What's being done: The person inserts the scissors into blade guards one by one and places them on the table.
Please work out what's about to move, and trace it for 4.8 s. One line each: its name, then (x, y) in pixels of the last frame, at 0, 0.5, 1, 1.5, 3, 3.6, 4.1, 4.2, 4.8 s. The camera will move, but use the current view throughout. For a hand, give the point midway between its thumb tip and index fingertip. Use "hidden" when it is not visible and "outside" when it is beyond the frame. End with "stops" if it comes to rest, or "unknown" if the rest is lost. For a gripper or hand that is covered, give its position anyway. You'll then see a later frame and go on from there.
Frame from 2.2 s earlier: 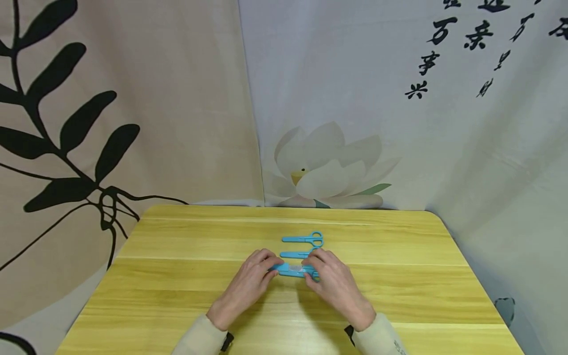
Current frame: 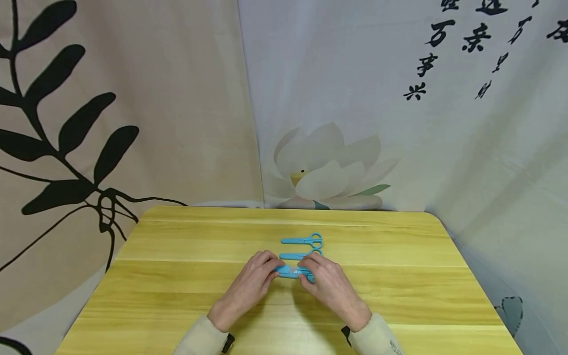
blue-handled scissors: (300, 271) (299, 272) (298, 272) (299, 273) (299, 275) (299, 275) (299, 274) (300, 277) (301, 287)
blue plastic blade guard: (280, 269) (280, 270) (281, 271) (282, 272) (282, 274) (283, 274) (287, 274) (287, 276) (290, 286)
left hand: (277, 270) (276, 270) (278, 271) (279, 272) (279, 276) (280, 277) (283, 277) (283, 278) (286, 288)
right hand: (294, 272) (292, 273) (292, 273) (292, 274) (293, 276) (292, 276) (293, 275) (293, 276) (296, 287)

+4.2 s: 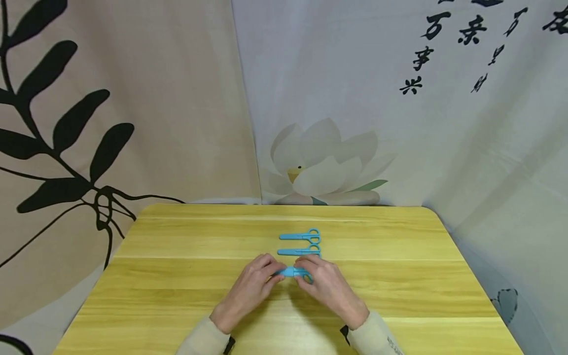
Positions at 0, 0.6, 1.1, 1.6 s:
blue-handled scissors: (297, 272) (299, 282) (302, 290) hidden
blue plastic blade guard: (285, 272) (287, 282) (289, 289) hidden
left hand: (281, 274) (284, 284) (286, 290) unknown
right hand: (290, 272) (293, 283) (310, 265) unknown

